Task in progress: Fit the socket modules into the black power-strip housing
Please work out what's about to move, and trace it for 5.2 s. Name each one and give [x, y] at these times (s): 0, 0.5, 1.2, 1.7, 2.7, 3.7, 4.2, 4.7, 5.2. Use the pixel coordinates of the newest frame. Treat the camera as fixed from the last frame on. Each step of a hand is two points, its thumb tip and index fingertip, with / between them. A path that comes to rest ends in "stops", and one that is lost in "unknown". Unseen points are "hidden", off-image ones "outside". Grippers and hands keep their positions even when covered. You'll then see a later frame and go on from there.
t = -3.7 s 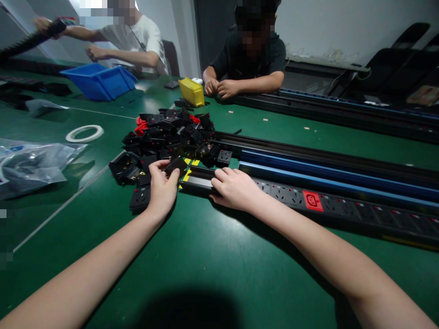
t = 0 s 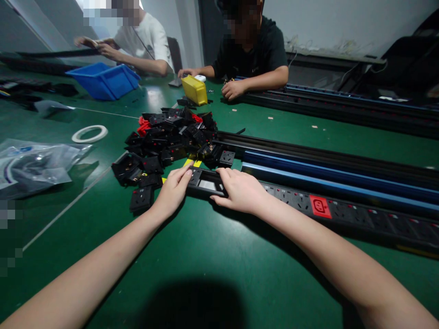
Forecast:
black socket module: [194, 176] [194, 177] [207, 181] [213, 183] [213, 186] hidden hidden hidden hidden
left hand: [191, 170]/[194, 164] [191, 173]/[184, 175] [200, 176]/[200, 181] [204, 181]/[206, 183] [199, 177]/[201, 181] [197, 176]/[200, 183] [194, 177]/[197, 182] [192, 177]/[193, 179] [192, 177]/[194, 180]
right hand: [213, 197]/[217, 175] [213, 197]/[217, 170] [213, 196]/[212, 164] [213, 196]/[209, 166] [211, 197]/[206, 178] [212, 194]/[207, 185] [213, 193]/[210, 187] [212, 194]/[214, 190] [213, 194]/[214, 190]

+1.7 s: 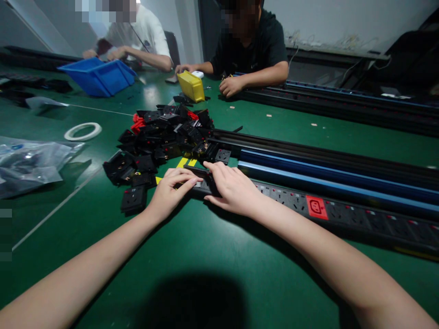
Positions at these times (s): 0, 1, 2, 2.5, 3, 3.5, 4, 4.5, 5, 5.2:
black socket module: [143, 179] [143, 179] [143, 179] [143, 179] [143, 179] [142, 181] [148, 180] [152, 177] [165, 172] [169, 171]
left hand: [197, 180]/[200, 183] [192, 176]/[196, 180] [191, 176]/[194, 183] [188, 176]/[192, 182] [185, 176]/[187, 178] [186, 177]/[188, 180] [186, 178]/[192, 180] [185, 180]/[192, 179] [186, 178]/[190, 176] [171, 172]/[176, 166]
right hand: [207, 196]/[202, 166] [205, 197]/[199, 178] [206, 194]/[201, 185] [207, 193]/[205, 186] [206, 194]/[208, 190] stops

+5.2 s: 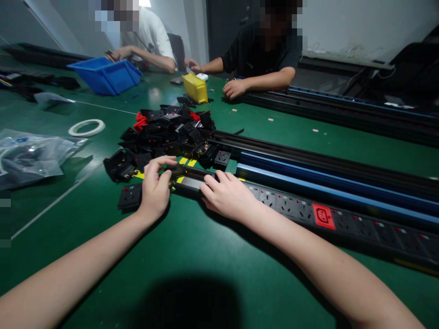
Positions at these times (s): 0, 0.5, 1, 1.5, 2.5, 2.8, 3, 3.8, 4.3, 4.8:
left hand: [170, 172]/[176, 166] [172, 174]/[172, 161] [175, 174]/[176, 159] [176, 173]/[174, 163] [175, 169]/[174, 160] [172, 167]/[178, 161] [171, 167]/[178, 162] [179, 170]/[174, 163] [176, 168]/[163, 166] [176, 169]/[170, 166]

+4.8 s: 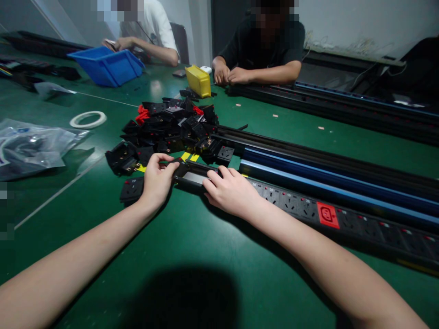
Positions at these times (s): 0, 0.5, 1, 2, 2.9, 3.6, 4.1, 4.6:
black socket module: [178, 167] [178, 167] [178, 167] [176, 165] [178, 166] [187, 170] [188, 171] [203, 176]
left hand: [178, 163]/[172, 160] [180, 166]/[180, 157] [172, 158]/[176, 150] [168, 154]/[178, 154] [170, 154]/[181, 155] [188, 163]/[191, 155] [188, 166]/[182, 170] [192, 168]/[193, 177]
right hand: [207, 191]/[209, 187] [207, 191]/[210, 187] [207, 191]/[210, 187] [208, 191]/[210, 188] [207, 192]/[214, 164] stops

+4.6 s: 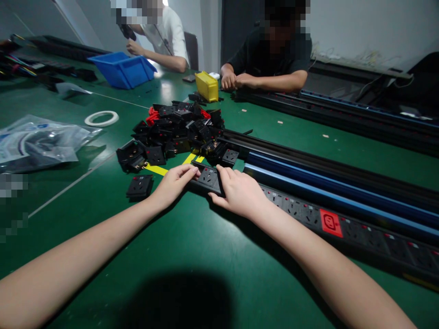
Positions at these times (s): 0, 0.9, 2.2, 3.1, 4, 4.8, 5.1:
left hand: [198, 169]/[197, 177] [192, 164]/[192, 168] [193, 167]/[197, 177] [190, 173]/[185, 166] [190, 174]/[183, 167] [189, 175]/[181, 170] [190, 175]/[182, 166]
right hand: [211, 194]/[218, 167] [214, 196]/[199, 171] [215, 195]/[201, 179] [215, 194]/[207, 182] stops

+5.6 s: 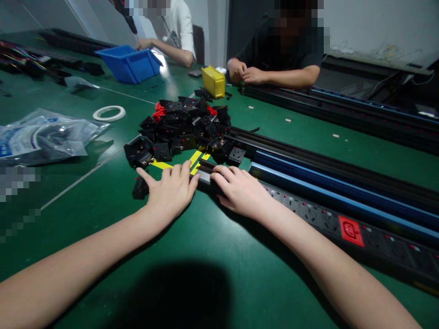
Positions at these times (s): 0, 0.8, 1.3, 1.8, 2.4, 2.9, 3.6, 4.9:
black socket module: [141, 187] [143, 178] hidden hidden [176, 161] [179, 160] [182, 163] [185, 163]
left hand: [196, 177]/[190, 162] [204, 190]/[187, 171] [202, 184]/[192, 164] [201, 188]/[196, 168] [174, 151]/[184, 156] [182, 155]/[185, 156] [185, 161]/[189, 158] [188, 160]/[190, 155]

